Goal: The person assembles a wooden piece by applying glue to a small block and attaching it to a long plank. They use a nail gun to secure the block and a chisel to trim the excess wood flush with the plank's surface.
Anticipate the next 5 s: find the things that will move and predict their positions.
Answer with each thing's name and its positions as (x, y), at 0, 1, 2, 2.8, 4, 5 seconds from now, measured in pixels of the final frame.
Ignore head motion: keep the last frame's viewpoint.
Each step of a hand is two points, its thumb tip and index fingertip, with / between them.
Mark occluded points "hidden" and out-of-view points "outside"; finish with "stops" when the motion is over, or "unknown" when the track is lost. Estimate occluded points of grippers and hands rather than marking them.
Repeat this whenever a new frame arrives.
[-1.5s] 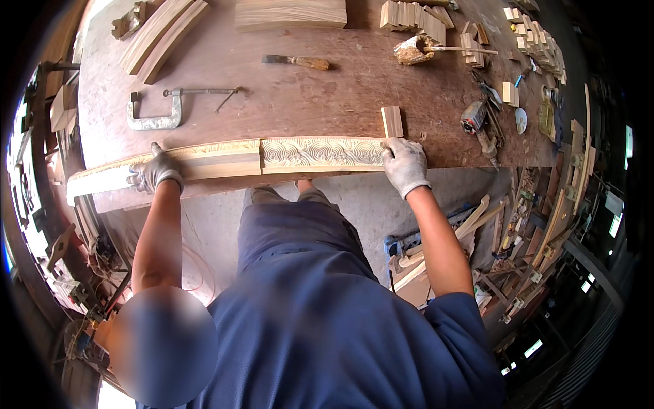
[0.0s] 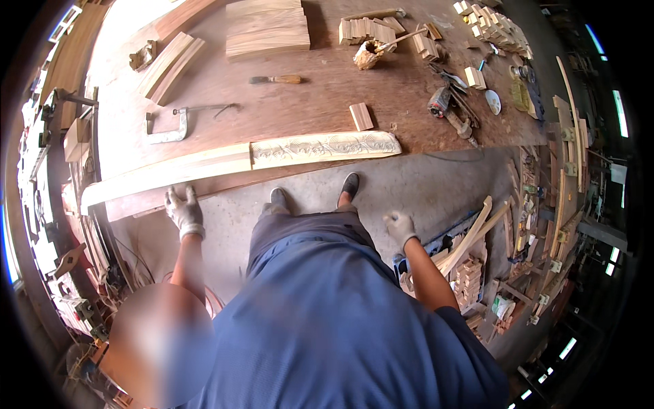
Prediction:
left hand: (191, 187)/(171, 186) (339, 185)/(330, 155) (367, 177)/(370, 149) (344, 174)/(327, 137) (285, 173)/(265, 142) (338, 171)/(330, 136)
right hand: (384, 217)/(384, 217) (394, 167)/(404, 134) stops

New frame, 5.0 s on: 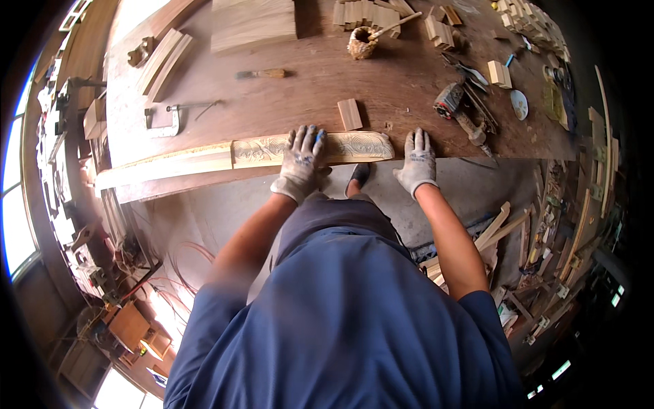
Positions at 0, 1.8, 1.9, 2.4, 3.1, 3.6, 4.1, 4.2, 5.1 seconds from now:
long carved wooden plank: (239, 154) (239, 154) (239, 154) (239, 154) (239, 154) (239, 154) (233, 142) stops
small pale wooden block: (496, 73) (496, 73) (496, 73) (492, 74) (464, 91) (401, 145) (396, 138) (394, 138) (383, 130)
left hand: (329, 169)/(322, 133) (317, 140)/(313, 109) (319, 144)/(312, 109) (326, 133)/(321, 113) (320, 145)/(318, 112) stops
right hand: (397, 171)/(412, 133) (471, 90)/(475, 90) (477, 91)/(483, 91) (480, 86)/(489, 83) (457, 108)/(458, 110) (387, 156)/(408, 157) (375, 154)/(408, 138) (370, 154)/(402, 141) (360, 144)/(393, 136)

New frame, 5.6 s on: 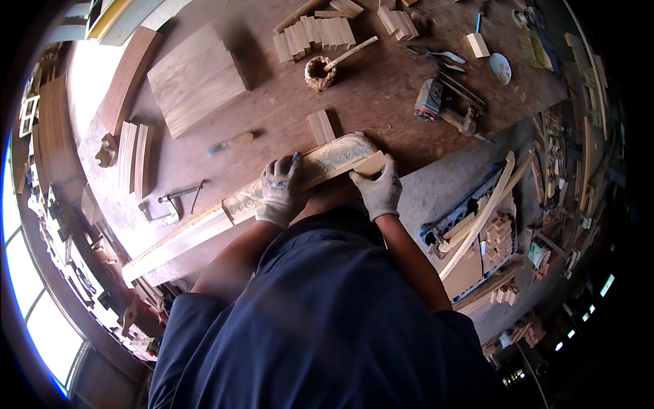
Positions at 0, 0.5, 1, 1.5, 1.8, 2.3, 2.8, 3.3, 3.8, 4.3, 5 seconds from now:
long carved wooden plank: (237, 208) (236, 205) (225, 200) (214, 211) (216, 208) (210, 211) (211, 209) (206, 211) (194, 204) (195, 203) (224, 192)
small pale wooden block: (370, 165) (369, 173) (365, 194) (350, 193) (352, 188) (327, 214) hidden hidden hidden hidden (348, 188)
left hand: (312, 187)/(301, 154) (314, 185)/(301, 151) (300, 165)/(299, 160) (310, 183)/(298, 168) (310, 178)/(299, 164) (303, 169)/(303, 163) (281, 179)/(279, 162) (257, 196)/(254, 182) (254, 185)/(249, 173) (276, 180)/(271, 165) (270, 181)/(267, 165)
right hand: (352, 173)/(382, 154) (353, 172)/(380, 154) (369, 174)/(393, 157) (371, 172)/(394, 148) (382, 164)/(405, 137) (389, 160)/(404, 115) (360, 154)/(355, 138) (359, 153)/(357, 137) (353, 151)/(350, 132) (355, 152)/(350, 128) (371, 158)/(385, 125)

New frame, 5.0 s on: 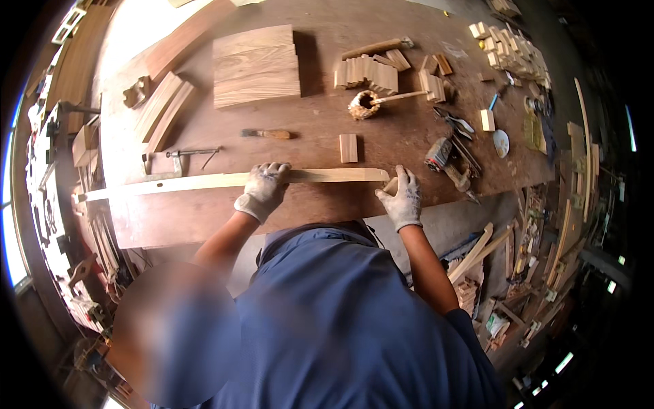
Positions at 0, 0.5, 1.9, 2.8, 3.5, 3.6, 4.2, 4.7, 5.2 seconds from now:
long carved wooden plank: (235, 180) (245, 181) (249, 186) (248, 185) stops
left hand: (286, 184)/(288, 168) (304, 186)/(308, 167) (340, 189)/(351, 173) (341, 190)/(351, 173) (341, 189)/(351, 173) (340, 190)/(350, 173) (340, 190)/(350, 173) (343, 187)/(351, 171) (345, 185)/(350, 168)

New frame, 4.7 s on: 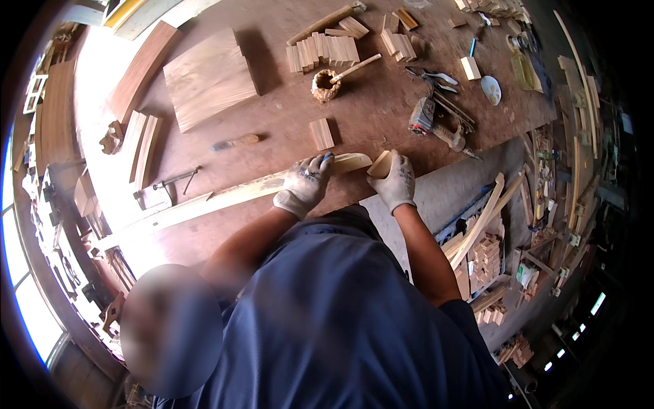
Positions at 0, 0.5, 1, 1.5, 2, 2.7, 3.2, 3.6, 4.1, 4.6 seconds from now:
long carved wooden plank: (229, 196) (228, 194) (227, 194) (227, 195) (234, 192) (224, 184) (224, 184) (219, 188) stops
small pale wooden block: (380, 165) (381, 165) (381, 165) (381, 165) (381, 165) (379, 168) (380, 151) (329, 142) (326, 162) (351, 170)
wooden glue stick: (356, 69) (356, 69) (356, 69) (355, 73) (345, 81) (349, 82) stops
left hand: (326, 173)/(330, 155) (328, 170)/(329, 152) (316, 176)/(311, 160) (315, 173)/(312, 161) (311, 174)/(306, 159) (311, 172)/(306, 148) (333, 157)/(325, 141) (324, 139)/(344, 139) (321, 146)/(338, 170) (352, 185)/(349, 159)
right hand: (370, 176)/(392, 149) (388, 159)/(401, 134) (362, 96)/(380, 79) (348, 76)/(348, 75) (345, 100)/(355, 87) (366, 175)/(383, 151) (364, 171)/(398, 134) (335, 168)/(359, 123) (334, 176)/(336, 142) (356, 172)/(360, 170)

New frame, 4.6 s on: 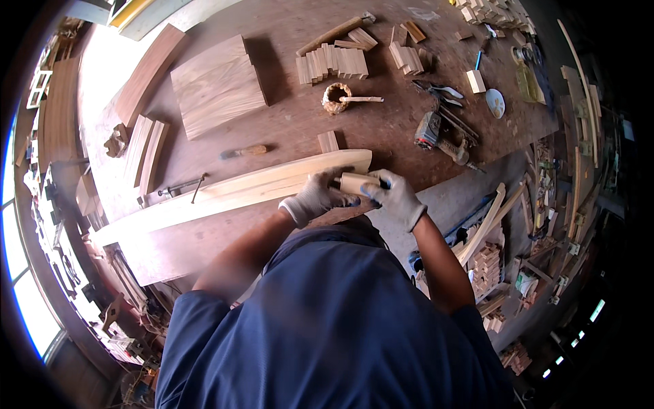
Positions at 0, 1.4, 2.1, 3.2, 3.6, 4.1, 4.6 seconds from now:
small pale wooden block: (359, 184) (318, 160) (310, 127) (312, 125) (310, 126) (315, 118) (326, 116)
wooden glue stick: (361, 99) (361, 99) (366, 91) (384, 89) (387, 93) (394, 98) (384, 112)
left hand: (358, 198)/(356, 172) (312, 173)/(314, 155) (293, 118)/(318, 121) (300, 120)/(322, 121) (299, 120)/(320, 122) (303, 114)/(322, 116) (312, 110)/(334, 114)
right hand: (363, 186)/(366, 183) (363, 180)/(365, 180) (353, 91)/(354, 88) (382, 82)/(378, 86) (394, 84)/(386, 88) (410, 90)/(402, 93) (412, 104)/(399, 104)

